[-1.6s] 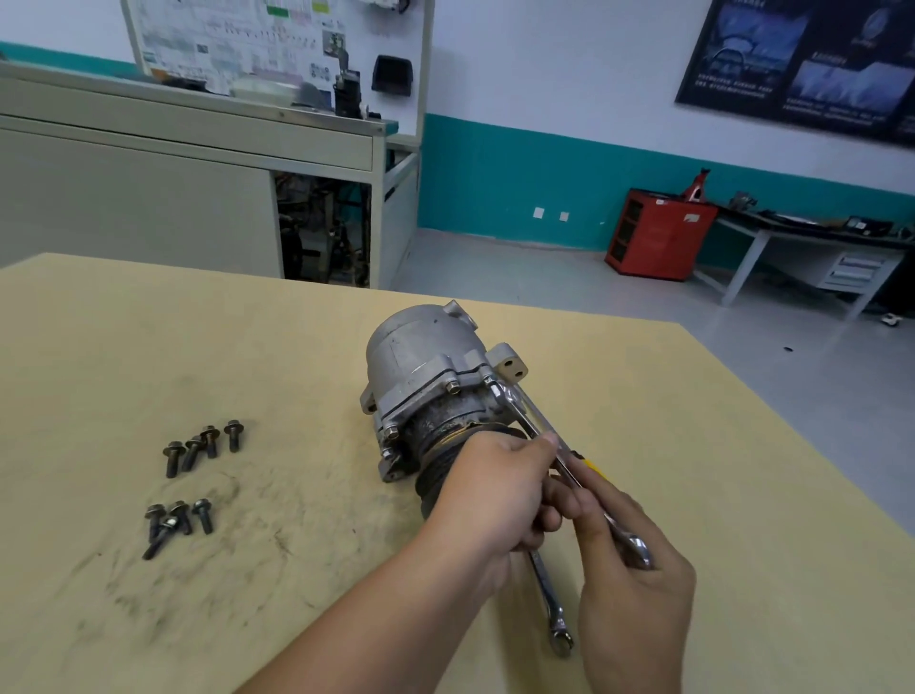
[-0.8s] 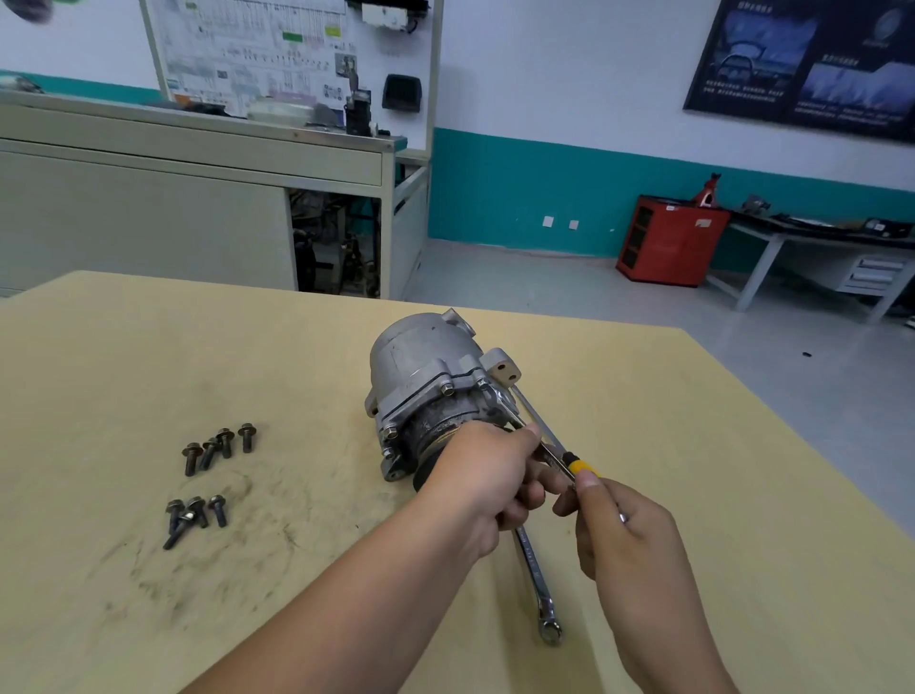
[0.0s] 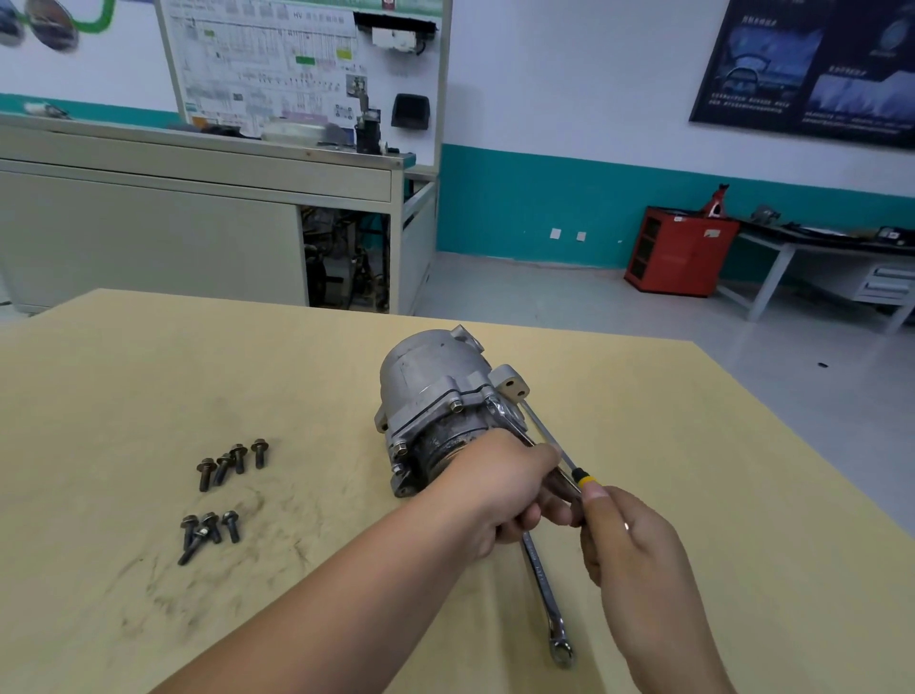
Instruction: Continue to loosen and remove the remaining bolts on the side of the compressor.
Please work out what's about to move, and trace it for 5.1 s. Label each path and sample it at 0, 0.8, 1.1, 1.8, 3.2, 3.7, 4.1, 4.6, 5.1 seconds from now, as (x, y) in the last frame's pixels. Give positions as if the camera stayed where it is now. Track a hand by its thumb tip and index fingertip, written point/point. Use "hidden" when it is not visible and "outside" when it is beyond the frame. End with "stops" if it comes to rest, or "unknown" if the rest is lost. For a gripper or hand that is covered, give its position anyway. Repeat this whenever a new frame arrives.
silver open-end wrench: (558, 472) (536, 491) (531, 490) (527, 485) (539, 480) (549, 477) (554, 486) (566, 483) (571, 473)
left hand: (553, 449)/(568, 499) (536, 454)/(549, 495) (544, 481)/(541, 537) (532, 480)/(525, 535) (546, 473)/(547, 526) (556, 471)/(599, 510) (561, 476)/(575, 540) (569, 468)/(575, 537) (585, 455)/(583, 517)
right hand: (584, 481)/(572, 535) (544, 512)/(529, 541) (531, 517)/(528, 546) (520, 575)/(524, 544) (549, 526)/(543, 549) (557, 533)/(549, 541) (577, 540)/(555, 545) (601, 526)/(589, 541) (593, 518)/(570, 522)

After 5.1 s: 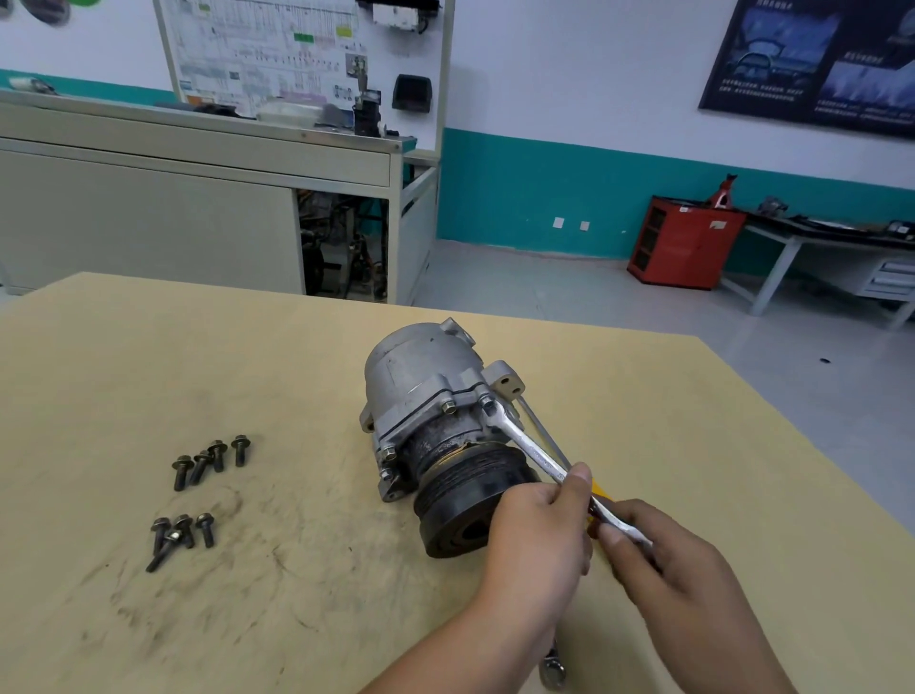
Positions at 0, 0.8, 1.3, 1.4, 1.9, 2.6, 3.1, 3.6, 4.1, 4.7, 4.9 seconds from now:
left hand: (585, 463)/(581, 532) (592, 471)/(595, 549) (588, 468)/(592, 545) (589, 467)/(595, 548) (588, 472)/(595, 554) (591, 468)/(586, 561) (582, 467)/(587, 546) (605, 468)/(579, 562) (589, 463)/(564, 555) (572, 456)/(556, 547) (570, 457)/(553, 549)
right hand: (592, 531)/(567, 538) (612, 531)/(593, 551) (603, 522)/(588, 542) (611, 526)/(590, 540) (597, 534)/(582, 546) (598, 531)/(572, 541) (598, 515)/(569, 492) (605, 550)/(585, 527) (583, 528)/(569, 535) (576, 548)/(542, 529) (573, 543)/(558, 504)

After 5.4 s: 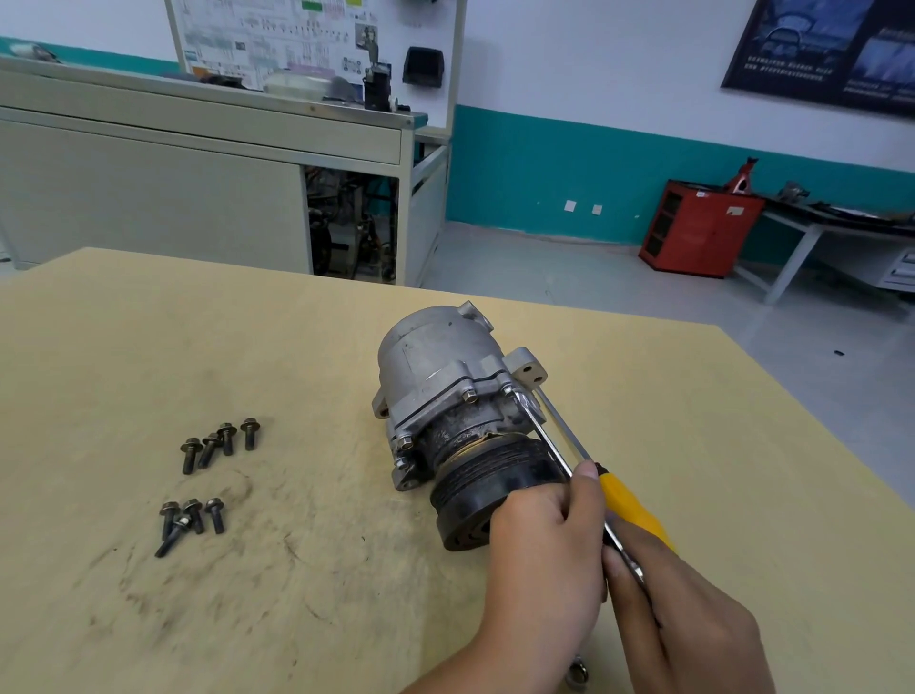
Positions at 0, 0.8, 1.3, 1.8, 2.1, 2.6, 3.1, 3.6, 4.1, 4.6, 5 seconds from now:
left hand: (593, 457)/(583, 552) (576, 458)/(661, 488) (587, 454)/(649, 508) (588, 463)/(651, 532) (591, 463)/(643, 527) (578, 441)/(630, 502) (604, 444)/(547, 524) (513, 410)/(492, 343) (507, 414)/(499, 368) stops
right hand: (610, 531)/(567, 509) (600, 555)/(584, 501) (629, 514)/(589, 498) (623, 574)/(610, 504) (617, 568)/(608, 500) (599, 540)/(580, 488) (600, 519)/(588, 468) (579, 525)/(601, 565) (587, 526)/(563, 509) (585, 502)/(586, 520) (581, 511)/(571, 499)

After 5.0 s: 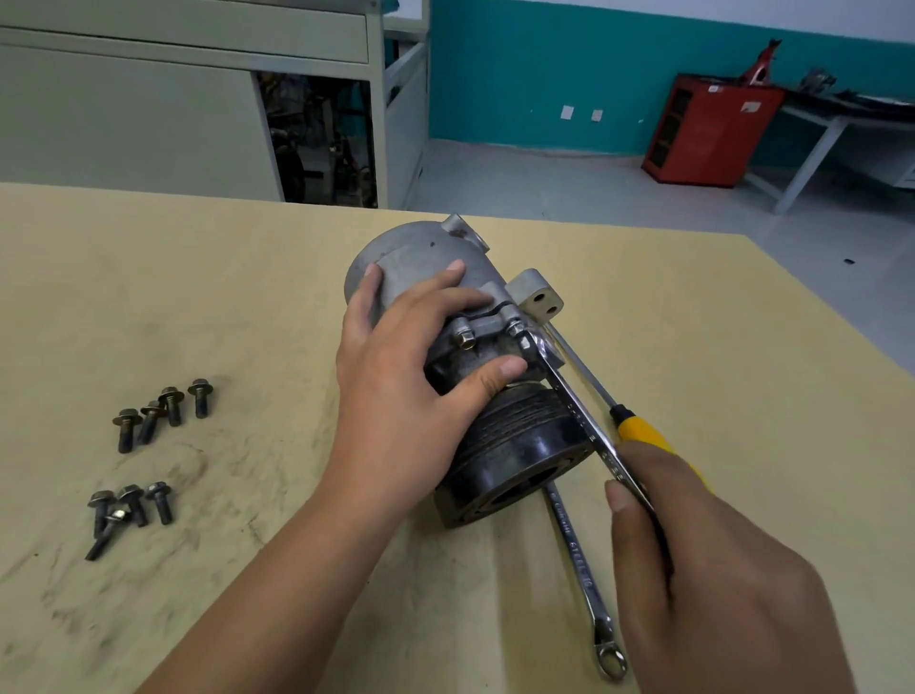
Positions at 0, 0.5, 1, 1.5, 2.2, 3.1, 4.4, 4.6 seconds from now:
silver open-end wrench: (603, 448) (607, 454) (594, 440) (613, 445) (623, 435) hidden (612, 421) (615, 422)
right hand: (625, 487)/(604, 464) (594, 469)/(593, 489) (652, 470)/(621, 471) (612, 464)/(559, 463) (615, 461)/(557, 478) unknown

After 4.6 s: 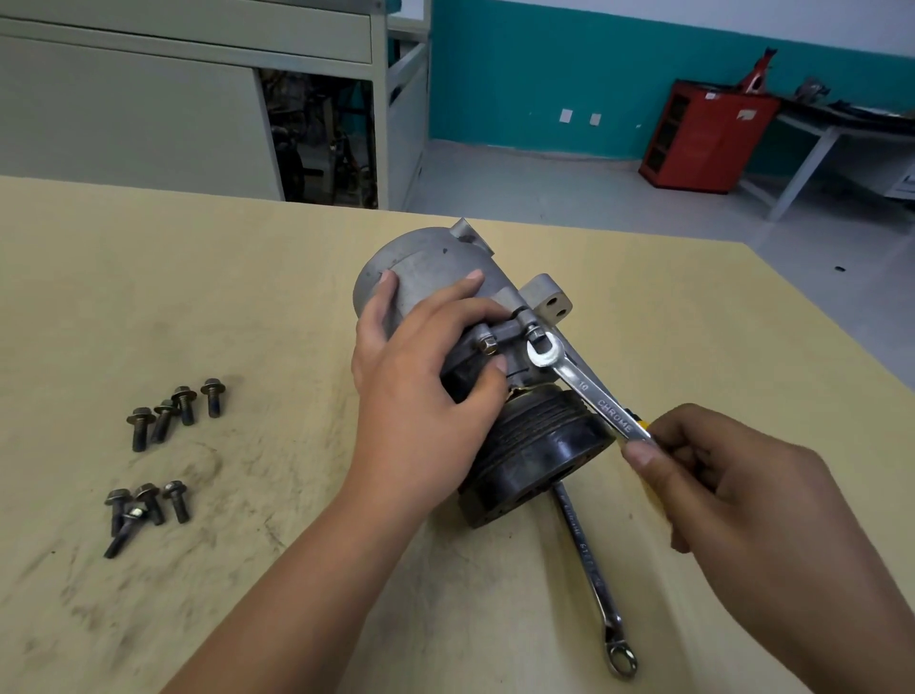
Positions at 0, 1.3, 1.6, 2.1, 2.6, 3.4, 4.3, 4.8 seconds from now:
silver open-end wrench: (629, 428) (614, 449) (626, 427) (629, 424) (623, 426) (608, 435) (616, 429) (640, 414)
right hand: (617, 453)/(638, 492) (590, 450)/(604, 478) (603, 450)/(608, 480) (602, 395)/(644, 438) (602, 385)/(626, 431) (585, 418)/(605, 448) (605, 435)/(604, 485) (609, 403)/(623, 442)

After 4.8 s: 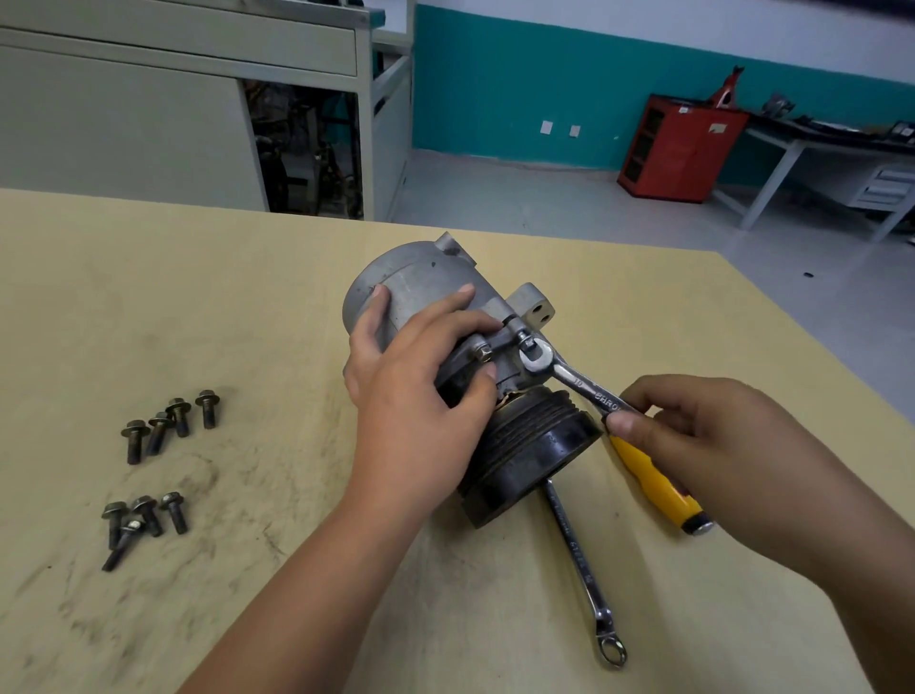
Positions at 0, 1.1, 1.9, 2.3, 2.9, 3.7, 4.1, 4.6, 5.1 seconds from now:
silver open-end wrench: (626, 416) (635, 414) (634, 420) (625, 442) (616, 451) (636, 417) (647, 408) (632, 427) (620, 430)
left hand: (488, 360)/(507, 323) (540, 355)/(563, 337) (538, 370)/(556, 348) (541, 371)/(550, 353) (513, 401)/(559, 326) (510, 409)/(562, 304) (513, 412)/(569, 298) (511, 408)/(564, 314) (513, 408)/(563, 312)
right hand: (597, 406)/(610, 443) (639, 410)/(631, 457) (631, 388)/(623, 439) (621, 432)/(605, 478) (601, 473)/(620, 534) (633, 427)/(640, 457) (649, 421)/(661, 464) (629, 431)/(635, 483) (610, 448)/(627, 476)

